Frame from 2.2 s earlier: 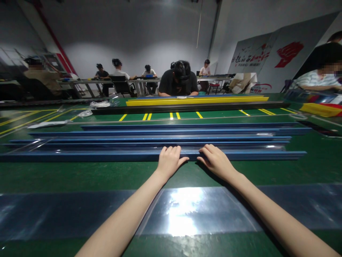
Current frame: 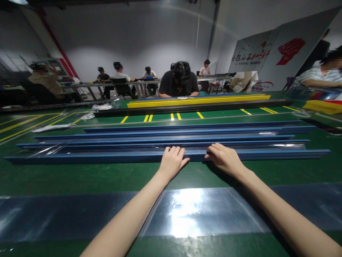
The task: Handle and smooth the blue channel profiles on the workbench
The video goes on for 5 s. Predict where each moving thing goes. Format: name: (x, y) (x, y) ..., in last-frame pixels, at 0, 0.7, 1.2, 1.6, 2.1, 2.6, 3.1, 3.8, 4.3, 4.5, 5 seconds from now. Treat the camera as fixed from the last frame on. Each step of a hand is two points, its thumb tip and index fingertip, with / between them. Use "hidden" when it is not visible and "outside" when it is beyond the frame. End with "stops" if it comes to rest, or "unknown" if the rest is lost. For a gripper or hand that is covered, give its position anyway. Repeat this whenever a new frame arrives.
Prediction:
long blue channel profile with clear film: (168, 155) (177, 155) (176, 155) (178, 155) stops
right hand: (207, 154)/(210, 156) (220, 154)/(223, 156) (206, 158)/(210, 156) (204, 157)/(205, 153) stops

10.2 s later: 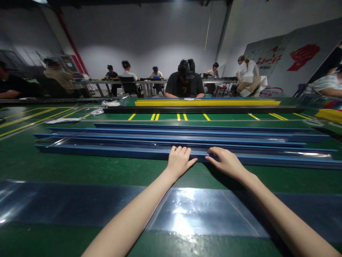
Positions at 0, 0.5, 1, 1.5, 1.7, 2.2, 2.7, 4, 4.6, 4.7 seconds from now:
long blue channel profile with clear film: (186, 153) (186, 154) (195, 155) (205, 156) (206, 155) (206, 156) (213, 156) stops
right hand: (206, 157)/(207, 156) (204, 155)/(206, 157) (214, 156)/(216, 159) (226, 157)/(227, 159) (216, 158)/(221, 158) (209, 157)/(213, 158) (218, 157)/(222, 159) (210, 159)/(206, 155) stops

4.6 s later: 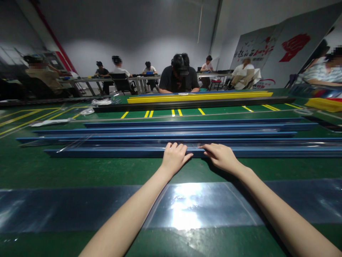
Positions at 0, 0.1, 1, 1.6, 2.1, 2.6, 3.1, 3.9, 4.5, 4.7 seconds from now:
long blue channel profile with clear film: (206, 151) (206, 151) (207, 151) (207, 151) (207, 151) (207, 150) (207, 150) (209, 150) (224, 150) (224, 150)
right hand: (205, 152)/(200, 149) (205, 152)/(202, 150) (205, 152)/(199, 148) (205, 152)/(199, 146) (206, 152)/(200, 147) (206, 152)/(200, 147) (204, 152)/(200, 147) (200, 151)/(203, 153) (219, 151)/(221, 153) (216, 150)/(217, 151)

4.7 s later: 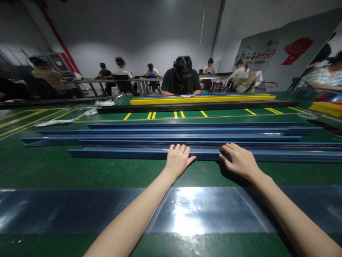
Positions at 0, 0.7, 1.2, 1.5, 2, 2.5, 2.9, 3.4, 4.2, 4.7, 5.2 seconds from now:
right hand: (220, 154)/(221, 154) (202, 157)/(206, 155) (202, 157)/(205, 155) (202, 157)/(205, 155) (203, 157)/(205, 155) (203, 158)/(205, 155) (203, 157)/(204, 155) (203, 155)/(205, 156) (211, 154)/(213, 156) (211, 155)/(209, 151) (211, 155)/(209, 150)

